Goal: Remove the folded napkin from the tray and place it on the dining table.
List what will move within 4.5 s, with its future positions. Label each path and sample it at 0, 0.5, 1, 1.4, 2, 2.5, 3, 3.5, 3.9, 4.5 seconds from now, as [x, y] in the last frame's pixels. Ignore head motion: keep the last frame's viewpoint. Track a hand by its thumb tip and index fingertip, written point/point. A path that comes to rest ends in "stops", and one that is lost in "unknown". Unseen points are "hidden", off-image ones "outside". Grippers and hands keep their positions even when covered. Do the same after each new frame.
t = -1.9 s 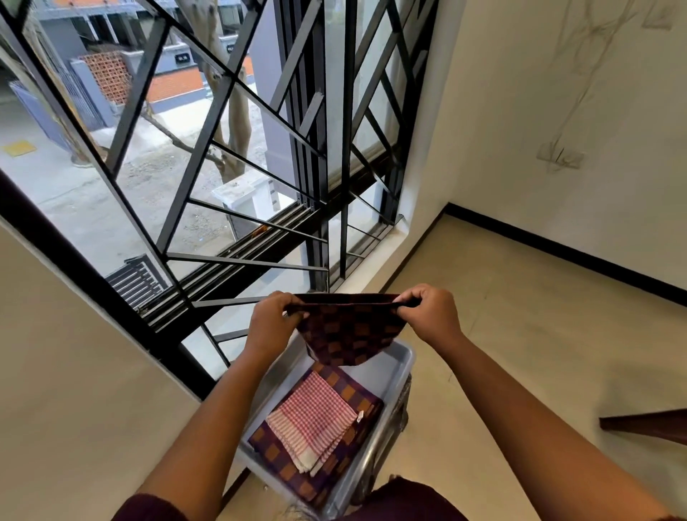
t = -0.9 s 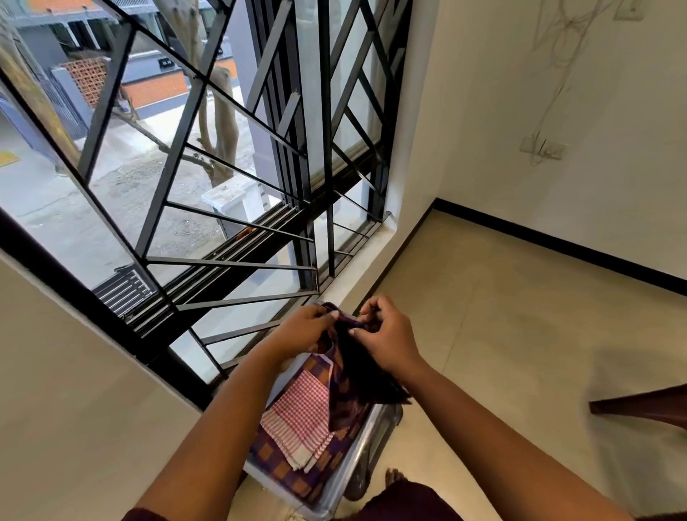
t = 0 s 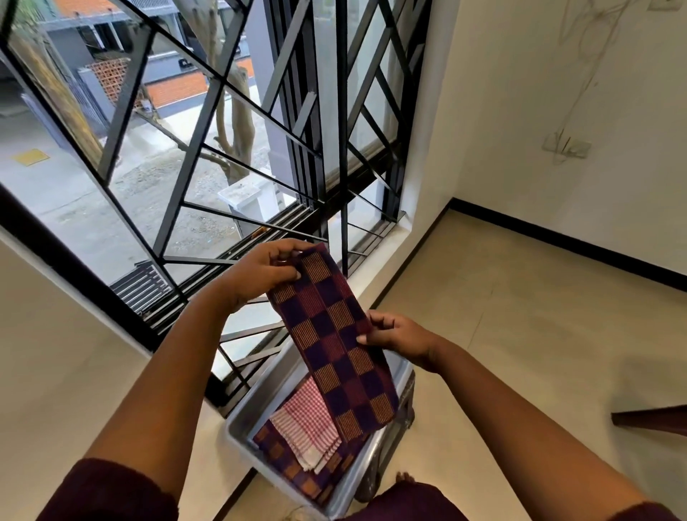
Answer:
purple and orange checkered napkin: [335, 342] [370, 359] [393, 353] [389, 355] [384, 349] [388, 339] [426, 331] [622, 448] outside hidden
left hand: [295, 272]/[312, 247] [325, 320]/[341, 335] [363, 328]/[346, 310] [369, 326]/[342, 290] [367, 328]/[351, 294] [376, 319]/[375, 307] [404, 300]/[396, 299] [558, 410]/[538, 379] outside unknown
right hand: [359, 340]/[352, 332] [381, 321]/[376, 310] [404, 321]/[400, 307] [405, 319]/[402, 308] [401, 319]/[412, 293] [405, 320]/[409, 313] [433, 352]/[452, 321] [631, 468]/[648, 463] outside unknown

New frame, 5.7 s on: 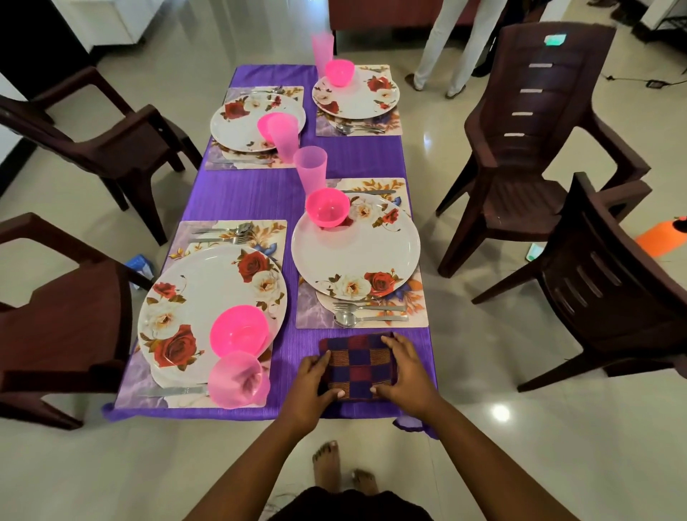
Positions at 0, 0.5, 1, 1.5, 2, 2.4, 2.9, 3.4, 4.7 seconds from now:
purple and orange checkered napkin: [357, 366] [357, 367] [359, 365] [356, 373] [358, 393] hidden hidden hidden hidden
left hand: [340, 390]/[329, 350] [343, 387]/[334, 350] [352, 386]/[337, 342] [341, 391]/[335, 356] outside/[213, 495] outside outside outside outside
right hand: [370, 386]/[382, 338] [377, 378]/[382, 333] [373, 377]/[378, 344] [375, 366]/[372, 346] [236, 496]/[221, 493] outside outside outside outside

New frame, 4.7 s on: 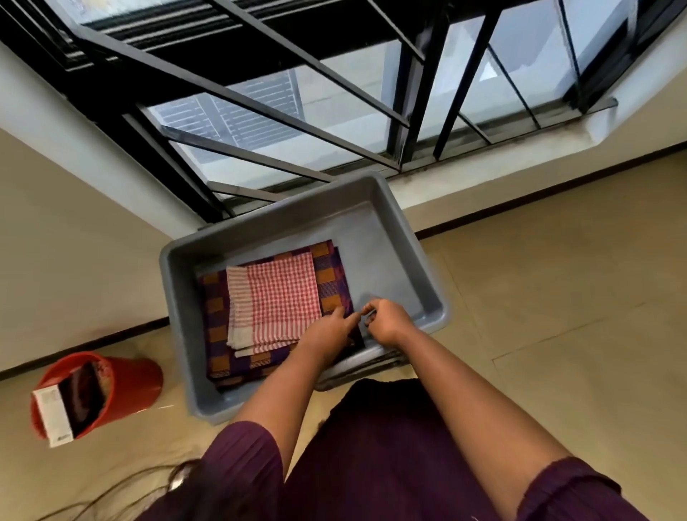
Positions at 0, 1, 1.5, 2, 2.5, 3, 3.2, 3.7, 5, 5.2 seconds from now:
maroon and orange checkered napkin with tag: [281, 314] [326, 297] [261, 286] [217, 252] [203, 311] [213, 259] [195, 248] [165, 320] [132, 287] [142, 279]
left hand: [347, 336]/[351, 319] [291, 230]/[301, 230] [208, 242]/[217, 224] [67, 272]/[99, 255] [129, 283]/[129, 270] outside/[16, 223] outside/[9, 200] [58, 234]/[95, 234] outside outside
right hand: [371, 320]/[362, 315] [296, 260]/[293, 219] [254, 215]/[230, 220] [274, 197]/[242, 190] [147, 282]/[138, 268] [321, 185]/[282, 173] [269, 194]/[218, 185] outside/[41, 259] [230, 208]/[235, 226] [237, 210]/[239, 211]

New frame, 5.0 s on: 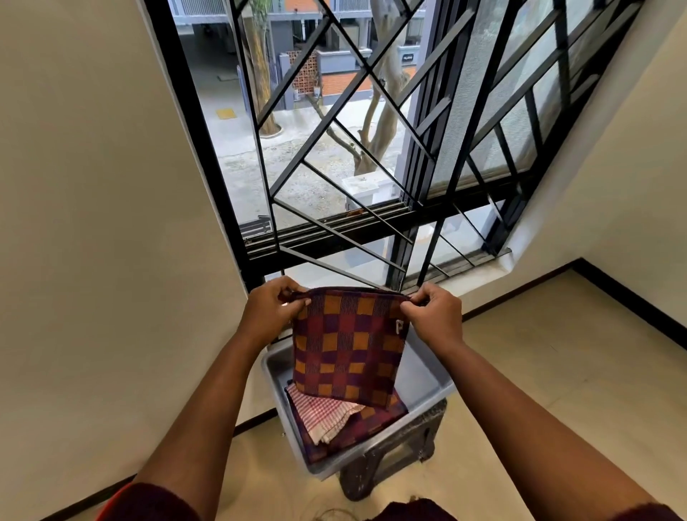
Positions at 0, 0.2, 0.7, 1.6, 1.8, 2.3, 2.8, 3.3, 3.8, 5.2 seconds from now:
maroon and orange checkered napkin with tag: [348, 345] [354, 340] [368, 345] [370, 339] [370, 333] [374, 330] [370, 336] [387, 341] [385, 327] [541, 330]
left hand: [305, 303]/[301, 294] [306, 317]/[321, 310] [310, 319]/[323, 302] [321, 312]/[327, 302] [329, 324]/[329, 293] [329, 323]/[331, 302] [330, 310]/[323, 307] [351, 352]/[380, 332] [376, 335]/[376, 315] [526, 345]/[526, 307]
right hand: [406, 306]/[414, 310] [408, 307]/[415, 306] [424, 305]/[423, 302] [421, 317]/[414, 286] [417, 319]/[413, 285] [425, 325]/[422, 287] [413, 326]/[413, 317] [413, 309]/[415, 306] [384, 336]/[388, 326] [570, 355]/[581, 351]

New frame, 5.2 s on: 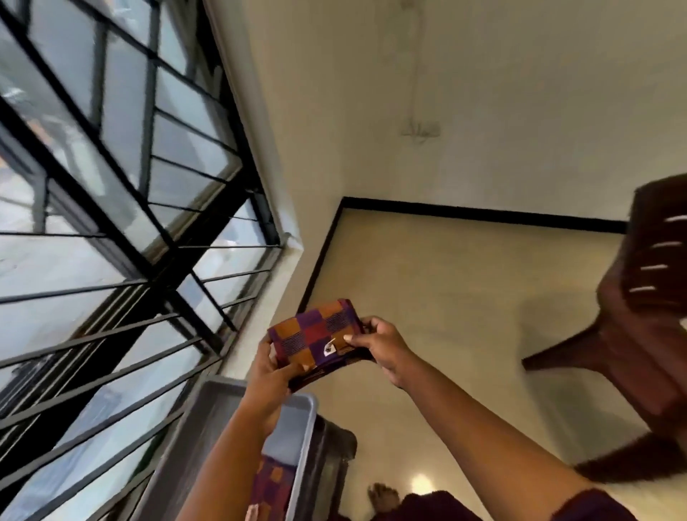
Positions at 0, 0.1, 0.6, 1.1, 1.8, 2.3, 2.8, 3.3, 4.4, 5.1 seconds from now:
maroon and orange checkered napkin with tag: [318, 341] [351, 349] outside outside hidden hidden hidden hidden hidden hidden
left hand: [313, 369]/[294, 330] [339, 371]/[323, 329] [477, 507]/[488, 442] outside unknown
right hand: [351, 342]/[355, 331] [379, 350]/[385, 339] outside outside unknown

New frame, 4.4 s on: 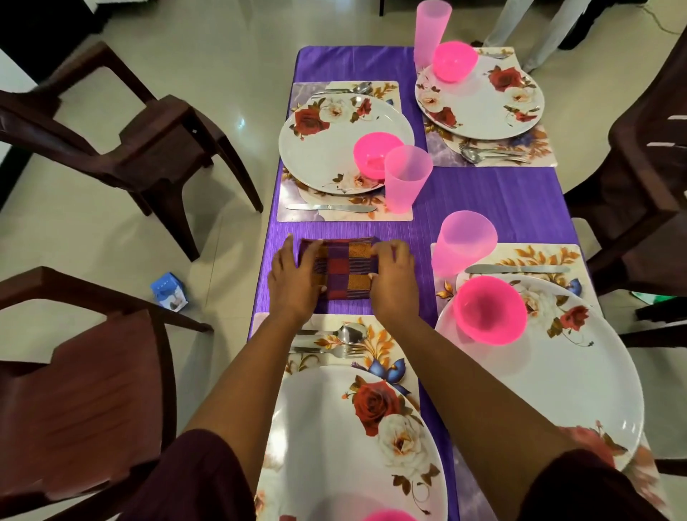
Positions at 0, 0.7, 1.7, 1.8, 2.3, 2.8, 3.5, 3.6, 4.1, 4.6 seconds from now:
maroon and orange checkered napkin with tag: [341, 269] [337, 271] [415, 479] [415, 479] hidden hidden hidden hidden hidden hidden
left hand: [321, 282]/[322, 240] [309, 270]/[317, 233] outside outside unknown
right hand: [371, 279]/[367, 256] [370, 277]/[353, 251] outside outside unknown

